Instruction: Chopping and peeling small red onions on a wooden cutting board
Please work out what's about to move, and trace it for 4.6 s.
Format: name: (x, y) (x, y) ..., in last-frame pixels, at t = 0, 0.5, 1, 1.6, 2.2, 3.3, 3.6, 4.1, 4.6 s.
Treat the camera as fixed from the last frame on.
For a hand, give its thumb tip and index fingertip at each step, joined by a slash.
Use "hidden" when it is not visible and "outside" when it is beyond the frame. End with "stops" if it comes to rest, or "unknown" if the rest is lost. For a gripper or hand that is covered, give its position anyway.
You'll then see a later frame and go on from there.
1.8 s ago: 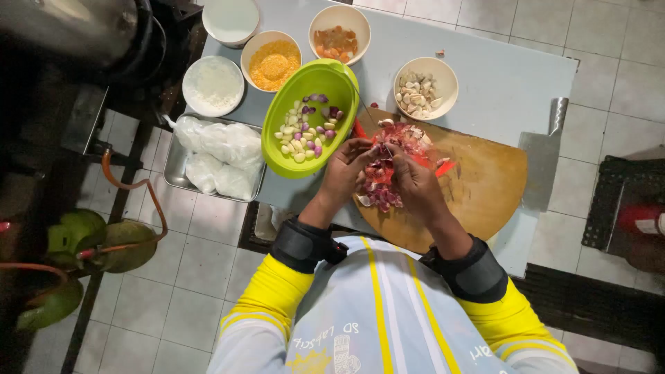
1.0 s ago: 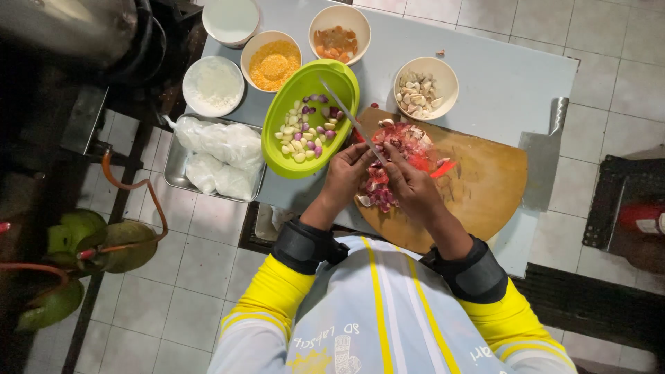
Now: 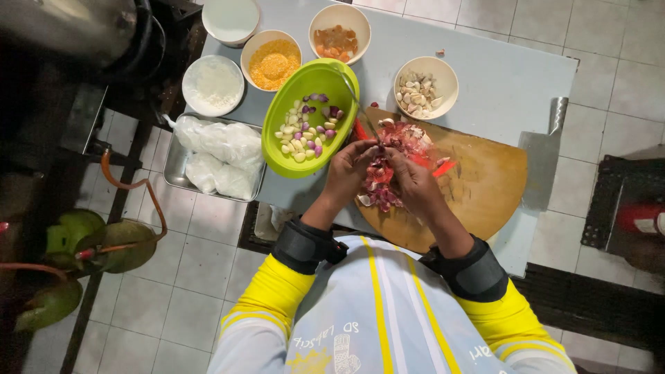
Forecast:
long kitchen knife: (374, 136) (376, 136) (378, 135) (396, 126) (366, 140) (401, 122) (368, 139) (368, 140) (385, 128)
right hand: (395, 159)/(381, 154) (395, 162)/(377, 160) (398, 160)/(382, 166) (411, 152)/(401, 171) (386, 168)/(385, 147) (416, 149)/(398, 161) (390, 164)/(386, 147) (390, 166)/(381, 150) (403, 155)/(385, 156)

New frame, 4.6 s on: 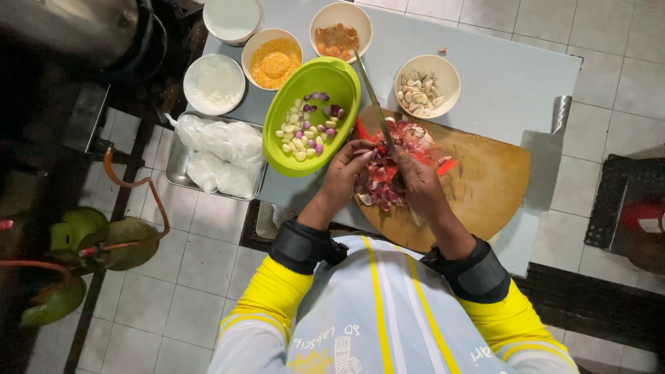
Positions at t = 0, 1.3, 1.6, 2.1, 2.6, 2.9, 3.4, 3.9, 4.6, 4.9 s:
long kitchen knife: (386, 129) (379, 133) (366, 140) (366, 143) (370, 141) (374, 139) (371, 137) (385, 130) (389, 153) (403, 148)
small red onion: (372, 152) (370, 153) (371, 153) (369, 154) (369, 153) (371, 152) (372, 154) (368, 154) (310, 143) hidden
left hand: (369, 155)/(373, 147) (370, 154)/(371, 147) (370, 157)/(374, 149) (367, 156)/(371, 150) (366, 154)/(371, 150) (367, 155)/(374, 147) (368, 157)/(371, 149) (364, 158)/(369, 147) (319, 145)/(318, 139) (372, 158)/(360, 154)
right hand: (404, 156)/(386, 156) (398, 161)/(384, 146) (387, 167)/(383, 150) (386, 170)/(382, 152) (391, 165)/(378, 154) (393, 165)/(380, 150) (392, 162)/(377, 158) (403, 154)/(382, 162) (402, 166)/(402, 189) (412, 163)/(400, 165)

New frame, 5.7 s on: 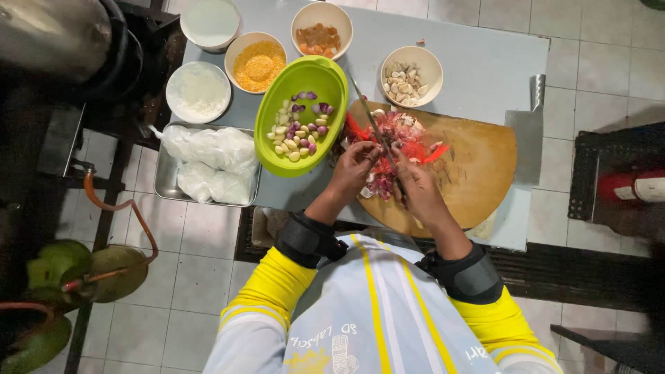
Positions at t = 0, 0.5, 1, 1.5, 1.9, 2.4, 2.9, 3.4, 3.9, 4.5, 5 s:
long kitchen knife: (381, 140) (382, 139) (389, 144) (399, 128) (400, 131) (411, 128) (391, 137) (388, 133) (389, 133) (389, 133) (394, 130)
small red onion: (376, 152) (383, 151) (387, 157) (377, 151) (376, 151) (389, 145) (385, 145) (384, 150) (380, 150) (380, 152) (379, 144)
left hand: (379, 152)/(381, 149) (380, 156)/(381, 143) (389, 161)/(390, 151) (382, 157)/(381, 135) (379, 154)/(380, 146) (385, 150)/(391, 140) (381, 150)/(386, 141) (382, 153)/(387, 147) (377, 154)/(383, 148) (386, 155)/(384, 153) (374, 147)/(383, 138)
right hand: (401, 166)/(392, 149) (398, 166)/(391, 148) (399, 161)/(387, 152) (411, 156)/(395, 148) (412, 157)/(393, 150) (422, 152)/(408, 141) (406, 163)/(399, 146) (406, 160)/(391, 151) (409, 160)/(388, 154) (407, 160)/(387, 158) (409, 154)/(390, 166)

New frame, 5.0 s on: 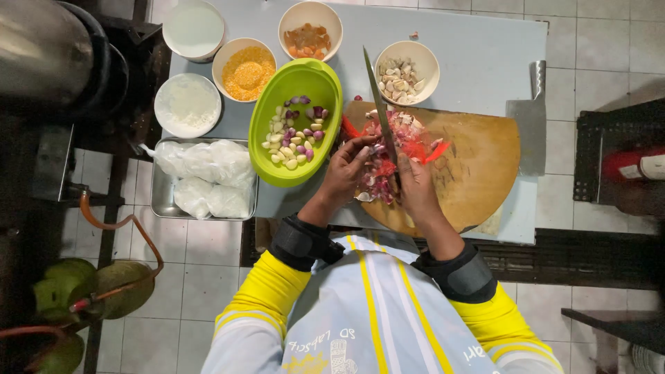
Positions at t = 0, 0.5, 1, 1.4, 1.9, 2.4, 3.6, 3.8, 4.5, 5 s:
long kitchen knife: (387, 132) (398, 133) (423, 129) (433, 125) (432, 124) (427, 130) (365, 149) (363, 154) (387, 133) (385, 131)
small red onion: (372, 146) (321, 141) hidden hidden hidden hidden hidden hidden hidden hidden
small red onion: hidden hidden hidden hidden hidden (365, 150) (364, 156) (362, 161) (379, 150) (380, 152)
left hand: (367, 150)/(376, 139) (330, 144)/(331, 139) (372, 147)/(373, 139) (358, 167)/(358, 163) (369, 163)/(373, 156) (369, 169)/(374, 152) (368, 159)/(372, 150) (366, 163)/(369, 153) (379, 156)/(386, 146) (377, 156)/(385, 148)
right hand: (403, 155)/(384, 168) (411, 152)/(403, 176) (431, 149)/(421, 169) (443, 149)/(434, 172) (444, 148)/(433, 173) (439, 150)/(429, 178) (386, 171)/(382, 151) (382, 175)/(379, 154) (408, 158)/(385, 155) (403, 151)/(389, 167)

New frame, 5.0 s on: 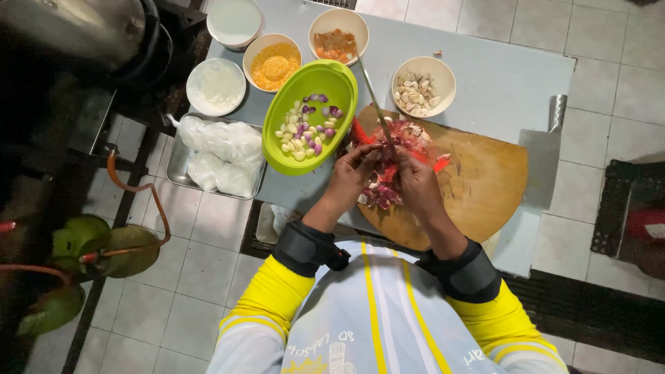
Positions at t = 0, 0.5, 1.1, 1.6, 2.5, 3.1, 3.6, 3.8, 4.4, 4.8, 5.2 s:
long kitchen knife: (387, 132) (386, 138) (378, 137) (376, 136) (379, 136) (378, 138) (376, 140) (376, 137) (389, 130) (373, 148) (375, 148)
small red onion: (379, 152) (371, 151) (377, 160) (378, 155) (379, 160) (362, 152) (375, 155) stops
left hand: (376, 155)/(384, 149) (369, 157)/(373, 145) (380, 167)/(382, 156) (375, 161)/(380, 152) (381, 167)/(379, 155) (365, 157)/(366, 144) (378, 162)/(375, 153) (375, 162)/(375, 154) (380, 161)/(380, 152) (375, 160)/(380, 159) (372, 160)/(376, 154)
right hand: (401, 153)/(386, 168) (406, 158)/(389, 155) (401, 159)/(382, 156) (401, 159)/(382, 151) (402, 159)/(381, 160) (401, 158)/(385, 160) (397, 158)/(380, 154) (398, 157)/(380, 153) (408, 155)/(389, 163) (397, 167)/(382, 154) (388, 162)/(382, 155)

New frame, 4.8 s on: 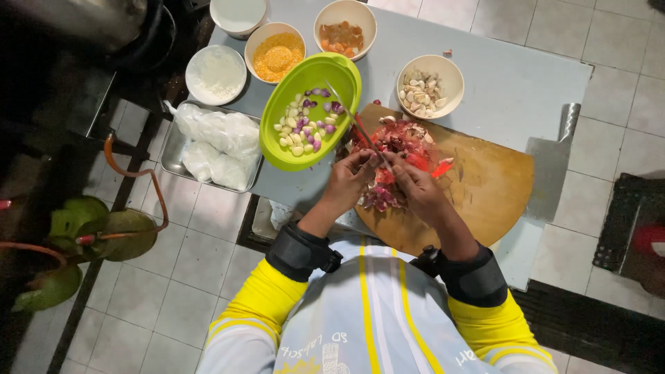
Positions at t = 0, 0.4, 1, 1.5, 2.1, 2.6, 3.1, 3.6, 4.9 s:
long kitchen knife: (374, 149) (376, 148) (375, 143) (389, 142) (372, 146) (378, 135) (396, 133) (381, 137) (365, 150)
small red onion: (373, 156) (373, 157) (371, 154) (362, 153) (371, 155) (374, 153) (367, 157) (314, 133) hidden
left hand: (375, 160)/(381, 160) (372, 161)/(377, 155) (370, 158)/(378, 151) (363, 155)/(373, 150) (370, 158)/(371, 151) (369, 159)/(374, 150) (364, 162)/(368, 149) (313, 135)/(311, 128) (369, 160)/(372, 154)
right hand: (397, 169)/(383, 156) (389, 163)/(383, 156) (397, 164)/(376, 159) (403, 158)/(386, 162) (392, 167)/(379, 153) (399, 160)/(382, 154) (409, 153)/(395, 171) (399, 162)/(392, 182) (383, 171)/(380, 156)

